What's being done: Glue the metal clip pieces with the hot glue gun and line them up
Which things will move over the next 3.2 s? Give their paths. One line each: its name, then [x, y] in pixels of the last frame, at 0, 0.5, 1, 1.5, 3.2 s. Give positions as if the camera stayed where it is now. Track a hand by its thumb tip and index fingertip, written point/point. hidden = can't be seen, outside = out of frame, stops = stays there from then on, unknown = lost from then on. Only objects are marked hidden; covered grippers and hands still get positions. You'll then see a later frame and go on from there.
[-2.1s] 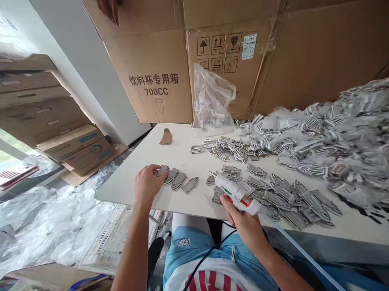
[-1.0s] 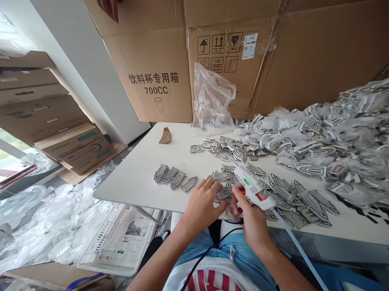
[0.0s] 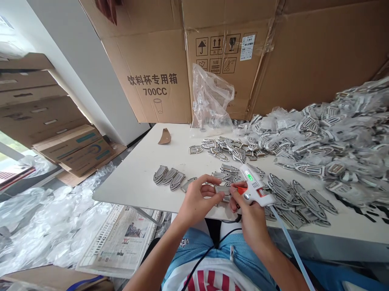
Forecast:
white hot glue gun: [256, 185] [250, 188] [237, 192] [238, 194] hidden
pointed gray metal clip: [222, 192] [213, 175] [209, 171] [211, 173] [196, 174]
left hand: [226, 195]/[222, 185] [215, 181]/[212, 176] [210, 175]/[206, 170] [213, 178]/[208, 173] [202, 173]/[195, 169]
right hand: [233, 186]/[235, 186] [233, 187]/[231, 193] [223, 193]/[224, 210] [222, 196]/[229, 215] unknown

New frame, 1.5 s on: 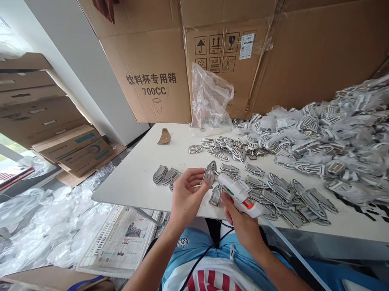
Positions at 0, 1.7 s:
pointed gray metal clip: [210, 173] [195, 174]
left hand: [213, 178]/[208, 173] [201, 173]/[195, 169]

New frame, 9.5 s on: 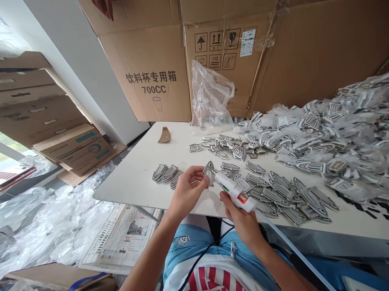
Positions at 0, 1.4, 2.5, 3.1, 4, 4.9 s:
white hot glue gun: [234, 192] [232, 189] [233, 193] [234, 194] [232, 194] [253, 188]
pointed gray metal clip: [209, 173] [190, 169] [204, 179] [205, 179] [200, 177] [219, 193]
left hand: [211, 177]/[207, 170] [198, 171]/[193, 164] [208, 176]/[201, 175] [208, 176]/[202, 176] [203, 177]/[201, 176] [222, 185]/[219, 189]
right hand: [221, 194]/[221, 203] [220, 191]/[221, 198] [220, 195]/[219, 202] [220, 197]/[220, 205] [220, 197]/[221, 204] [230, 186]/[228, 189]

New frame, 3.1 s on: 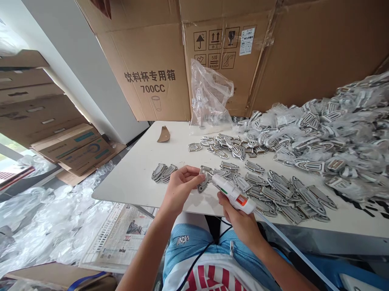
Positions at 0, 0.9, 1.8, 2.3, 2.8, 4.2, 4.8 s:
white hot glue gun: [233, 193] [231, 193] [252, 187] [252, 186] [253, 185] [246, 186] [248, 185]
pointed gray metal clip: [204, 179] [199, 176] [219, 192] [219, 191] [220, 189] [174, 175] [176, 174]
left hand: [207, 175]/[201, 175] [202, 176]/[200, 175] [221, 184]/[219, 188] [206, 172]/[204, 178] [226, 200]/[222, 185] [177, 181]/[175, 176] [176, 181]/[175, 175]
right hand: [220, 196]/[219, 205] [219, 196]/[221, 204] [229, 185]/[227, 188] [230, 186]/[227, 187] [231, 186]/[229, 188] [227, 186]/[228, 190] [228, 186]/[228, 190]

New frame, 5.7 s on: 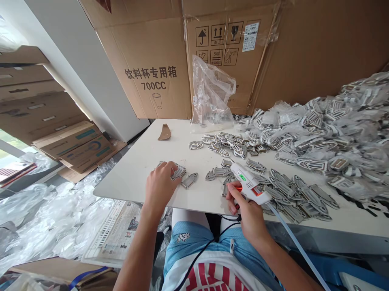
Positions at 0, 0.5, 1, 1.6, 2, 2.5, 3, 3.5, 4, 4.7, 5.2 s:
white hot glue gun: [249, 183] [249, 183] [255, 182] [255, 182] [251, 183] [242, 187] [238, 188] [237, 188] [235, 188] [240, 187] [240, 187]
pointed gray metal clip: [226, 187] [226, 187] [226, 187] [219, 187] [216, 186] [207, 168] [210, 170] [209, 170] [206, 168] [194, 167] [201, 172]
left hand: [178, 178]/[177, 173] [179, 178]/[176, 173] [223, 192]/[223, 186] [221, 194]/[218, 185] [216, 187]/[216, 187] [211, 173]/[207, 172] [213, 175]/[210, 174] [211, 174]/[208, 174] [205, 174]/[208, 172] [204, 168]/[194, 158] [205, 169]/[201, 162]
right hand: [230, 184]/[229, 188] [229, 184]/[229, 187] [234, 182]/[236, 188] [234, 182]/[236, 187] [232, 183]/[232, 189] [226, 187]/[223, 197] [222, 189]/[222, 200] [222, 188]/[222, 198] [220, 190]/[220, 193] [224, 188]/[219, 198] [224, 189]/[219, 198]

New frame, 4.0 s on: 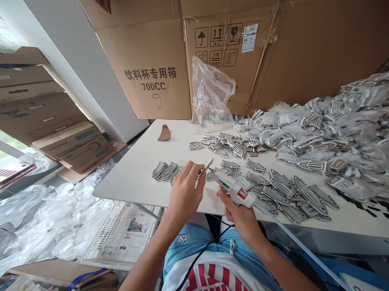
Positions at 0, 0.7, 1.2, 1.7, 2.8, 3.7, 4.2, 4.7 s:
pointed gray metal clip: [205, 168] [193, 168] [201, 173] [206, 177] [206, 177] [207, 178] [203, 173] [202, 170]
left hand: [205, 174]/[208, 172] [203, 168]/[193, 158] [205, 170]/[200, 163] [210, 174]/[205, 166] [210, 175]/[205, 168] [211, 175]/[205, 168] [205, 175]/[204, 169] [205, 174]/[200, 168]
right hand: [220, 190]/[220, 194] [224, 189]/[219, 198] [223, 189]/[219, 199] [220, 191]/[217, 201] [221, 192]/[222, 203] stops

